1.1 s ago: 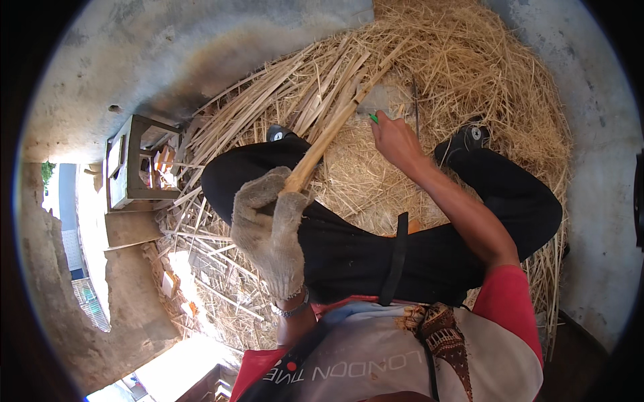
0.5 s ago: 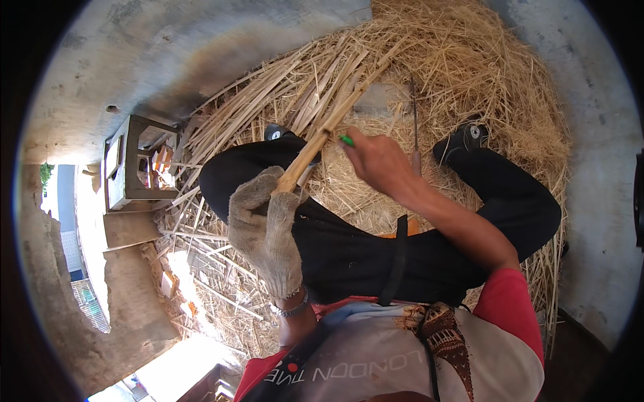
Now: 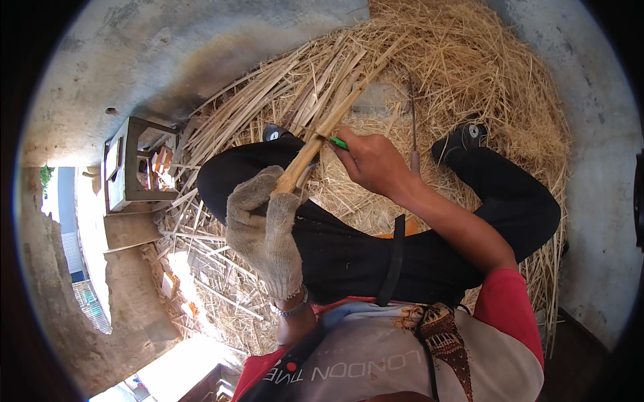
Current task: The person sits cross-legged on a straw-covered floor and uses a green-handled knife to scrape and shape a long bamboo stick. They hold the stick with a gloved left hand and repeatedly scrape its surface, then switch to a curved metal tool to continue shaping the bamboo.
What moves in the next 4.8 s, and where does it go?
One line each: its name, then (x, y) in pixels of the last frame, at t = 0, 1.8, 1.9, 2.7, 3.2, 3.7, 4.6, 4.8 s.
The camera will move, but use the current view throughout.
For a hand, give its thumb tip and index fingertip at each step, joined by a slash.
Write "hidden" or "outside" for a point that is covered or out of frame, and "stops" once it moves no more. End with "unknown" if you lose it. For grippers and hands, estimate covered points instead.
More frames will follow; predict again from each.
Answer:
long bamboo stick: (335, 119) (330, 123) (331, 122) (336, 123) (332, 125) (327, 122) (325, 128) (325, 121)
green-handled knife: (338, 143) (371, 119) (373, 117) (377, 110) (362, 121) (340, 139) (360, 116) (366, 112)
right hand: (339, 143)/(349, 139) (362, 129)/(370, 129) (365, 127)/(373, 127) (368, 118)/(376, 120) (363, 122)/(371, 122) (335, 148)/(345, 143) (356, 120)/(363, 120) (358, 121)/(365, 121)

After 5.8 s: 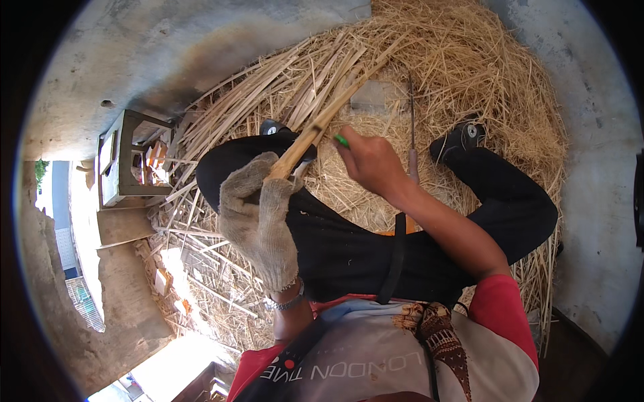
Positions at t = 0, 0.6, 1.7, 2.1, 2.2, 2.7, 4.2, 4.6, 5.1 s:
long bamboo stick: (327, 115) (318, 107) (306, 107) (300, 108) (301, 104) (309, 112) (300, 111) (306, 113) (310, 108)
green-handled knife: (340, 140) (370, 103) (366, 95) (362, 92) (362, 89) (326, 127) (339, 104) (333, 104) (365, 98)
left hand: (275, 174)/(259, 166) (271, 172)/(253, 164) (240, 161)/(238, 155) (236, 163)/(236, 157) (235, 159)/(235, 153) (256, 157)/(252, 154) (233, 153)/(235, 152) (232, 159)/(236, 160) (238, 155)/(237, 155)
right hand: (339, 142)/(349, 141) (365, 108)/(374, 111) (363, 105)/(369, 104) (369, 98)/(372, 93) (367, 97)/(372, 94) (325, 130)/(335, 127) (344, 107)/(351, 107) (349, 114)/(348, 109) (355, 97)/(359, 105)

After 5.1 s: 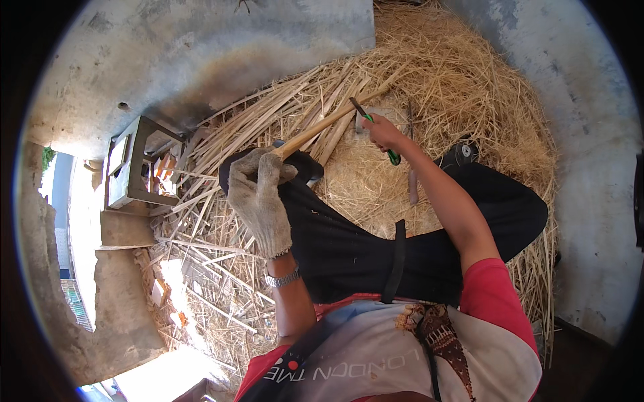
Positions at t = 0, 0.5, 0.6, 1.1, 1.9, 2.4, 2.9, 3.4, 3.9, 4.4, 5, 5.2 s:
long bamboo stick: (330, 120) (327, 122) (326, 123) (330, 114) (335, 118) (339, 120) (334, 120) (344, 123) stops
green-handled knife: (370, 121) (356, 130) (337, 143) (335, 135) (351, 133) (352, 140) (351, 139) (369, 131) (350, 143) (354, 144) (331, 159) (345, 150)
left hand: (268, 153)/(265, 154) (269, 155)/(267, 157) (270, 155)/(268, 157) (272, 136)/(271, 150) (280, 146)/(278, 156) (290, 154)/(283, 156) (281, 149)/(277, 153) (301, 155)/(289, 154) (302, 154)/(291, 154) (296, 159)/(286, 159) (294, 164)/(284, 162) (299, 167)/(288, 164)
right hand: (362, 120)/(365, 128) (352, 138)/(359, 136) (339, 150)/(345, 147) (337, 144)/(346, 144) (351, 145)/(356, 141) (355, 146)/(360, 144) (350, 147)/(357, 146) (367, 141)/(372, 140) (348, 149)/(356, 148) (355, 146)/(359, 145) (330, 170)/(337, 162) (347, 158)/(354, 153)

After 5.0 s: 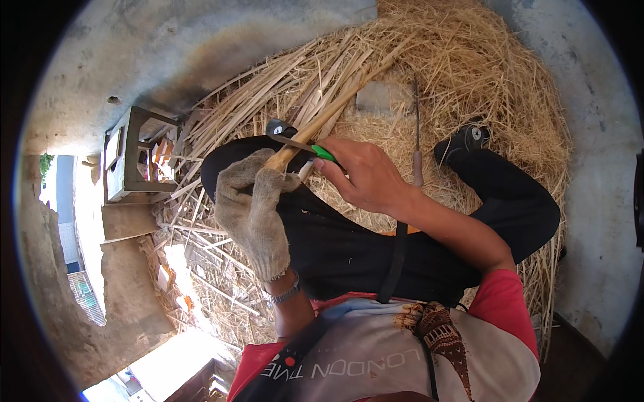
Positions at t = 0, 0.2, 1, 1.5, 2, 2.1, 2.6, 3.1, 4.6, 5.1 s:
long bamboo stick: (328, 114) (328, 115) (326, 119) (330, 117) (331, 119) (336, 120) (331, 124) (334, 128) (348, 131) (325, 120)
green-handled knife: (320, 152) (339, 136) (342, 136) (361, 114) (336, 154) (331, 170) (342, 156) (347, 134) (457, 111) (341, 129)
left hand: (273, 167)/(263, 162) (278, 171)/(268, 164) (277, 176)/(269, 171) (283, 176)/(271, 169) (292, 192)/(271, 177) (298, 198)/(277, 180) (304, 200)/(283, 181) (300, 200)/(281, 180) (333, 219)/(309, 199) (294, 185)/(270, 174)
right hand: (319, 165)/(327, 154) (341, 146)/(350, 140) (344, 137)/(351, 133) (365, 120)/(373, 122) (338, 161)/(348, 154) (335, 172)/(345, 165) (349, 151)/(358, 148) (349, 140)/(357, 137) (445, 112)/(448, 121) (344, 130)/(352, 126)

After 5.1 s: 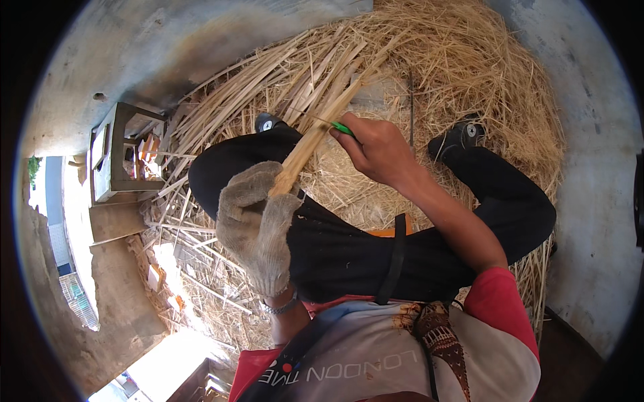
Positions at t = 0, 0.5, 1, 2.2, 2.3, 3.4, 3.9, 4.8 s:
long bamboo stick: (326, 119) (330, 131) (326, 122) (324, 123) (324, 123) (324, 125) (320, 130) (321, 132)
green-handled knife: (339, 127) (369, 100) (360, 98) (328, 145) (324, 157) (330, 156) (334, 138) (358, 122)
left hand: (292, 189)/(265, 177) (297, 198)/(276, 182) (277, 182)/(261, 171) (289, 193)/(263, 175) (293, 193)/(266, 175) (299, 195)/(276, 177) (288, 197)/(269, 180) (292, 198)/(272, 182)
right hand: (342, 128)/(350, 123) (375, 104)/(380, 104) (357, 105)/(364, 109) (329, 157)/(339, 149) (328, 164)/(339, 156) (340, 158)/(347, 152) (342, 145)/(347, 140) (358, 131)/(367, 127)

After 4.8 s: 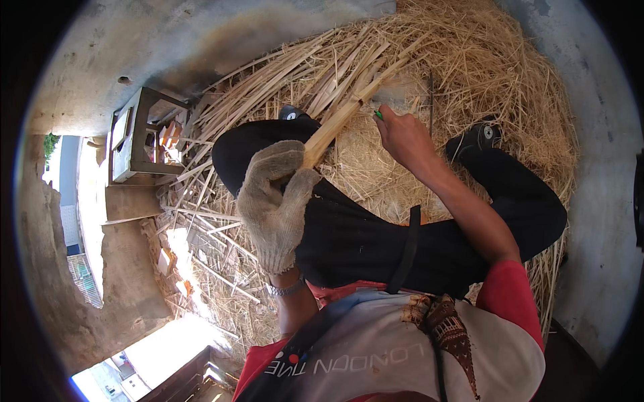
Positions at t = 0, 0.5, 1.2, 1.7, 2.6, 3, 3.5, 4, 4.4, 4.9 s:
long bamboo stick: (344, 115) (341, 112) (355, 114) (355, 108) (344, 112) (346, 113) (347, 113) (377, 121) (374, 108) (353, 110)
green-handled knife: (378, 115) (377, 109) (369, 111) (366, 123) (353, 133) (370, 119) (368, 114) (403, 101) (364, 120) (363, 124)
left hand: (314, 174)/(296, 158) (313, 170)/(294, 153) (329, 175)/(303, 154) (325, 162)/(298, 146) (307, 158)/(287, 146) (307, 162)/(286, 149) (307, 158)/(286, 148) (346, 183)/(320, 161) (326, 158)/(308, 145) (309, 157)/(292, 151)
right hand: (378, 123)/(386, 120) (381, 118)/(389, 118) (370, 117)/(377, 113) (366, 128)/(375, 125) (361, 140)/(368, 137) (377, 128)/(380, 126) (374, 117)/(378, 114) (410, 105)/(412, 104) (364, 125)/(370, 124) (365, 126)/(373, 123)

